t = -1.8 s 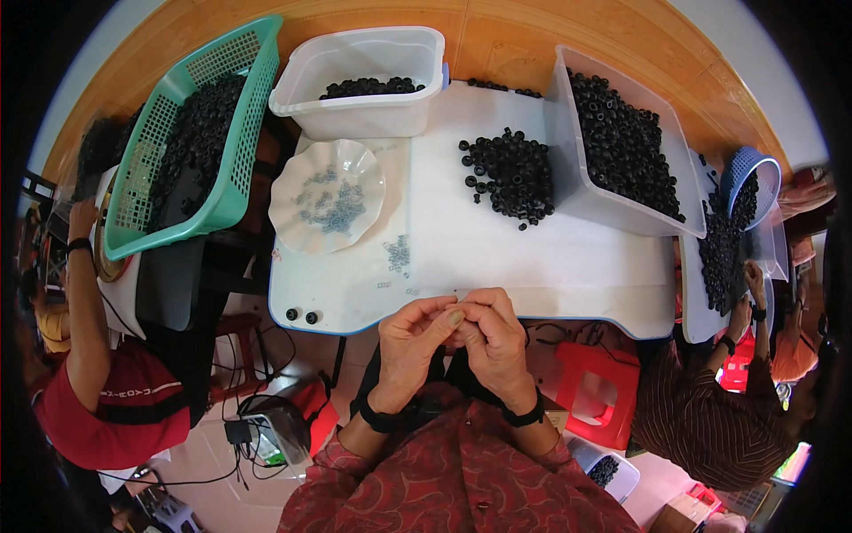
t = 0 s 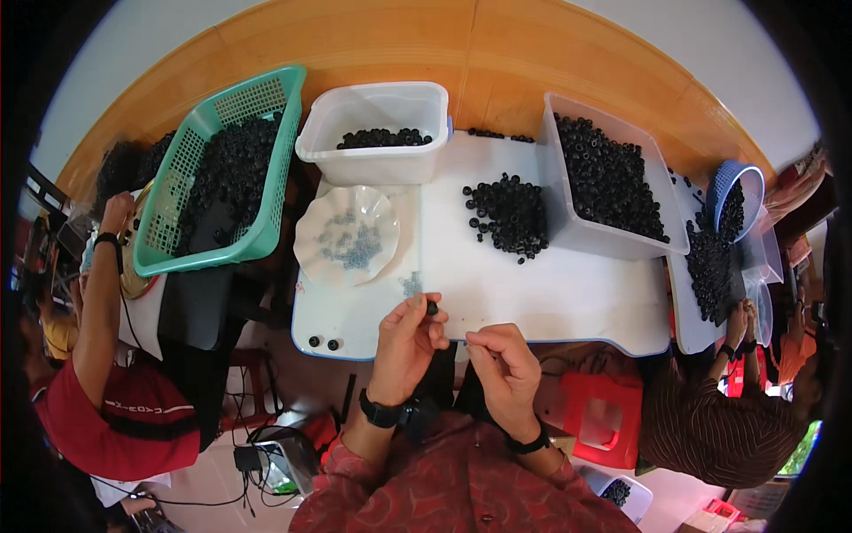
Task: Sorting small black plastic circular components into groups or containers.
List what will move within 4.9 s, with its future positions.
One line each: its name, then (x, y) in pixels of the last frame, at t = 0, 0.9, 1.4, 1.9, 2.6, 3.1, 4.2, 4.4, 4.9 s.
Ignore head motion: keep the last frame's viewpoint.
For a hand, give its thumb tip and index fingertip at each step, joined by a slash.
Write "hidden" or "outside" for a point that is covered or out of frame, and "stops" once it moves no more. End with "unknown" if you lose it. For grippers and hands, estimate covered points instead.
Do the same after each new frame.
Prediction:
handful of black plastic parts: hidden hidden hidden hidden hidden hidden (519, 258) (522, 270) (508, 277)
left hand: (419, 297)/(438, 295) (372, 311)/(372, 309) (399, 316)/(396, 314) (395, 319)/(392, 316) (449, 341)/(456, 347) (483, 279)/(486, 272) (496, 275)/(519, 255) (495, 288)/(517, 270) (477, 291)/(500, 278)

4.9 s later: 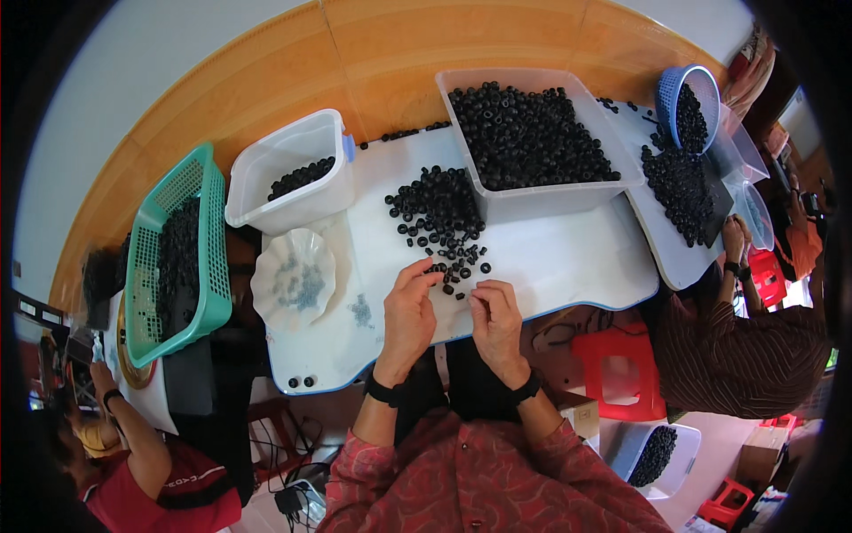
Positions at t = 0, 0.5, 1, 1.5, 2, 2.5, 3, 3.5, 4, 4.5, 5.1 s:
black round plastic cap: (447, 289) (430, 293) (431, 294) (436, 304) (422, 336) (425, 342) (424, 348) (420, 352) stops
small black plastic cylinder: (459, 296) (467, 333) (461, 313) stops
left hand: (423, 295)/(441, 275) (431, 311)/(425, 289) (436, 304)/(428, 290) (437, 310)/(431, 293) (413, 342)/(419, 323) (411, 344)/(419, 333) (413, 350)/(420, 336) (410, 355)/(417, 343) stops
right hand: (476, 299)/(478, 294) (476, 300)/(477, 295) (478, 311)/(482, 305) (477, 311)/(478, 306) (471, 320)/(473, 314) (443, 349)/(440, 340) (435, 354)/(433, 345) (427, 357)/(426, 350) (423, 359)/(424, 355) (427, 358)/(431, 354) (469, 321)/(463, 312)

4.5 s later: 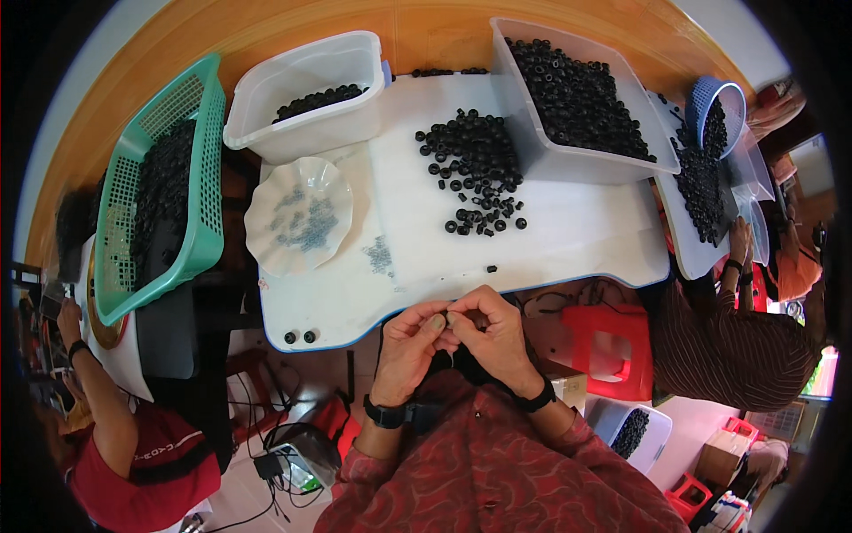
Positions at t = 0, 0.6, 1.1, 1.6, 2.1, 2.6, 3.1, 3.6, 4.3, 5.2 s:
small black plastic cylinder: (491, 268) (494, 273) (497, 277) (486, 286) (469, 303) (468, 302) (470, 302) (473, 304) (471, 306) (466, 306)
right hand: (454, 315)/(458, 312) (496, 279)/(493, 268) (497, 282)/(501, 270) (490, 290)/(487, 279) (477, 305)/(468, 291) (472, 308)/(472, 295) (474, 307)/(470, 291) (476, 307)/(469, 293) (474, 313)/(471, 300) (469, 312)/(467, 300)

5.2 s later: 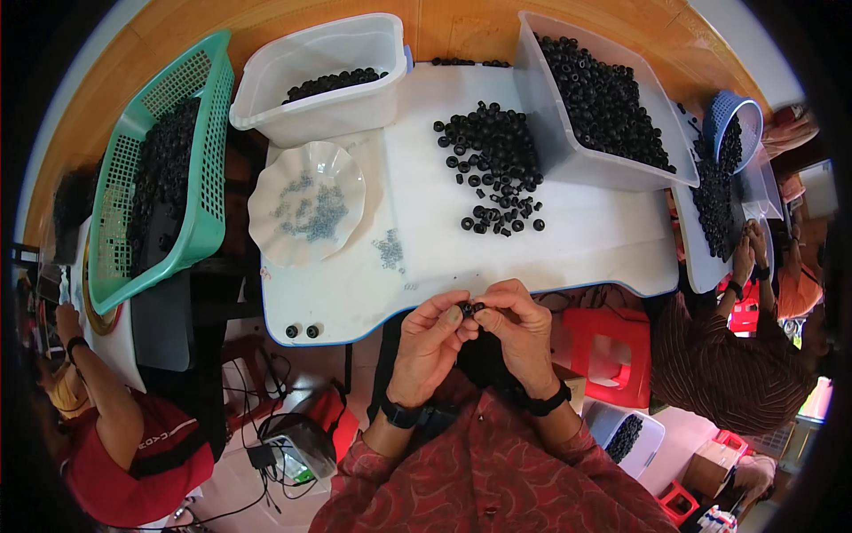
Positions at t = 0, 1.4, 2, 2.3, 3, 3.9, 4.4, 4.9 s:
black round plastic cap: (465, 309) (463, 310) (464, 316) (462, 317) (466, 319) (453, 313) (441, 316) (443, 328)
left hand: (453, 311)/(463, 293) (455, 312)/(461, 293) (454, 320)/(462, 302) (451, 320)/(460, 304) (459, 323)/(463, 309) (457, 320)/(457, 302) (438, 321)/(446, 305) (427, 333)/(450, 316)
right hand: (480, 313)/(479, 301) (477, 311)/(476, 301) (475, 322)/(477, 309) (476, 318)/(476, 308) (473, 323)/(473, 314) (468, 324)/(468, 312) (465, 328)/(463, 311) (411, 348)/(432, 295)

